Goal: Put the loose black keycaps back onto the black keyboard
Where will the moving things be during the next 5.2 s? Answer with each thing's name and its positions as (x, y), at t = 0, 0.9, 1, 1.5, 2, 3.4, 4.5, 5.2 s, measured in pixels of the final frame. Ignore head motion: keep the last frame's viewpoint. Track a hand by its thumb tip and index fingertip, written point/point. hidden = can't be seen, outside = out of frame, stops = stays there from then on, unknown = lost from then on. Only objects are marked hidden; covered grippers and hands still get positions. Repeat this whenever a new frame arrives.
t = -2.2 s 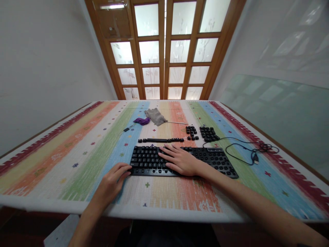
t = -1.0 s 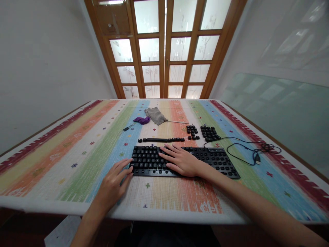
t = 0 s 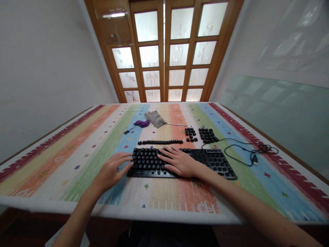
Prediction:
small black keycap: (139, 143) (140, 142) (139, 139) (137, 173) (136, 172) (137, 172) (136, 173) hidden
small black keycap: (144, 142) (144, 142) (144, 142) (144, 142) (144, 142) (144, 142) (144, 142) (144, 167)
left hand: (132, 164)/(134, 161) (139, 143)/(140, 142) (139, 143)/(139, 141) (134, 174)/(137, 174) (133, 172)/(137, 173) (135, 172)/(139, 175) (144, 143)/(144, 143) (141, 167)/(143, 165)

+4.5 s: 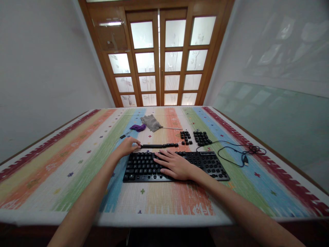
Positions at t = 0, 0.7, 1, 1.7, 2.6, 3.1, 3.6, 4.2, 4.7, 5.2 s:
small black keycap: (140, 146) (140, 172) (138, 177) (139, 176) hidden hidden hidden hidden hidden hidden
long black spacebar keycap: (153, 146) (153, 146) (153, 146) (153, 146) (152, 146) (153, 146) (153, 150) (153, 178) (153, 176) (157, 172)
left hand: (140, 147)/(140, 148) (137, 171)/(139, 170) (136, 179)/(141, 177) (136, 177)/(140, 178) (139, 178)/(140, 180) (137, 182)/(141, 178) (139, 185)/(142, 179) (140, 182)/(143, 175) (144, 180)/(147, 174) (141, 177)/(143, 177)
right hand: (161, 172)/(154, 161) (161, 172)/(154, 161) (161, 172)/(154, 161) (161, 172)/(154, 161) (157, 149)/(156, 148) (157, 147)/(155, 146) (158, 152)/(157, 151) (164, 180)/(161, 178) (161, 178)/(159, 179) (168, 173)/(166, 173)

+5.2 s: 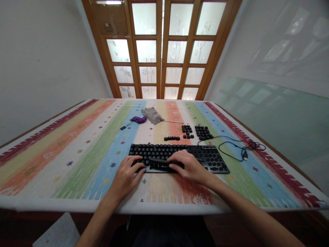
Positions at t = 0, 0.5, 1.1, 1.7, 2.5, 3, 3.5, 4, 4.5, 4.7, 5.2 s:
long black spacebar keycap: (159, 163) (161, 162) (160, 163) (156, 166) (156, 165) (153, 166) (153, 167) (155, 168) (156, 168) stops
right hand: (170, 165)/(168, 164) (173, 164)/(170, 162) (171, 166)/(168, 166) (167, 168)/(165, 169) (166, 168)/(164, 167) (163, 167)/(160, 168) (161, 168)/(159, 169) (162, 168)/(160, 169) (168, 171)/(165, 169) (171, 167)/(166, 169) (172, 167)/(168, 166)

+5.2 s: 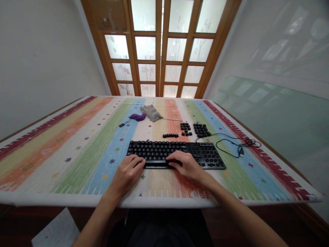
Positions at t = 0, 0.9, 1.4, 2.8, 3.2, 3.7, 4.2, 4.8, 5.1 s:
left hand: (142, 165)/(147, 164) (142, 166)/(147, 165) (142, 166)/(147, 165) (144, 163)/(148, 162) (144, 163)/(147, 164) (143, 164)/(147, 167) (150, 170)/(150, 168) (154, 173)/(158, 166) (154, 172)/(158, 165)
right hand: (170, 163)/(166, 162) (170, 164)/(167, 165) (170, 164)/(166, 164) (171, 164)/(168, 170) (171, 165)/(164, 168) (171, 167)/(165, 170) (170, 169)/(165, 173) (172, 162)/(167, 165) (170, 146)/(168, 147)

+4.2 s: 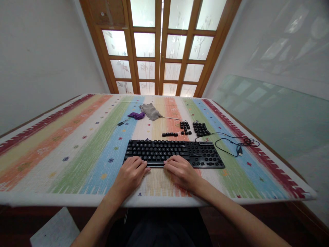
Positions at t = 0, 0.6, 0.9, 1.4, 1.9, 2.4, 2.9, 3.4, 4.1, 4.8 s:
small black keycap: (164, 135) (164, 135) (164, 135) (164, 135) (169, 145) (172, 163) stops
left hand: (149, 169)/(149, 167) (153, 172)/(158, 165) (154, 171)/(158, 165) (156, 175)/(163, 165) (161, 175)/(167, 163) (165, 174)/(167, 159) (167, 174)/(172, 160) stops
right hand: (169, 168)/(165, 172) (171, 162)/(167, 164) (170, 145)/(168, 146) (165, 136)/(163, 135) (170, 148)/(168, 148) (174, 165)/(171, 165) (173, 164)/(171, 166) (176, 167)/(171, 167) (176, 166)/(169, 164) (174, 171)/(168, 167)

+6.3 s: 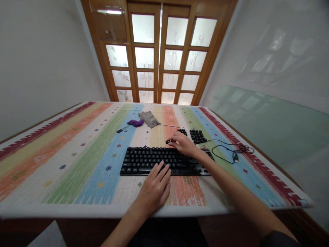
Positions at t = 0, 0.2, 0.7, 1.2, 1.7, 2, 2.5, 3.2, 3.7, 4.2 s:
small black keycap: (168, 141) (175, 159) (174, 170) (175, 170) (175, 169) (176, 169) hidden hidden (174, 170) (174, 170)
small black keycap: (172, 141) (178, 160) (178, 169) stops
left hand: (167, 183)/(172, 173) (168, 181)/(173, 171) (171, 175)/(175, 168) (172, 172)/(177, 171) (174, 173)/(177, 174) (174, 172)/(177, 175) (175, 173)/(176, 176) (177, 183)/(180, 173) (177, 183)/(179, 173) (193, 199)/(188, 176)
right hand: (169, 144)/(167, 143) (176, 162)/(173, 160) (177, 172)/(176, 170) (178, 170)/(177, 171) (182, 171)/(178, 173) (183, 171)/(179, 172) (182, 169)/(181, 174) (182, 179)/(176, 174) (185, 172)/(179, 171) (176, 141)/(174, 141)

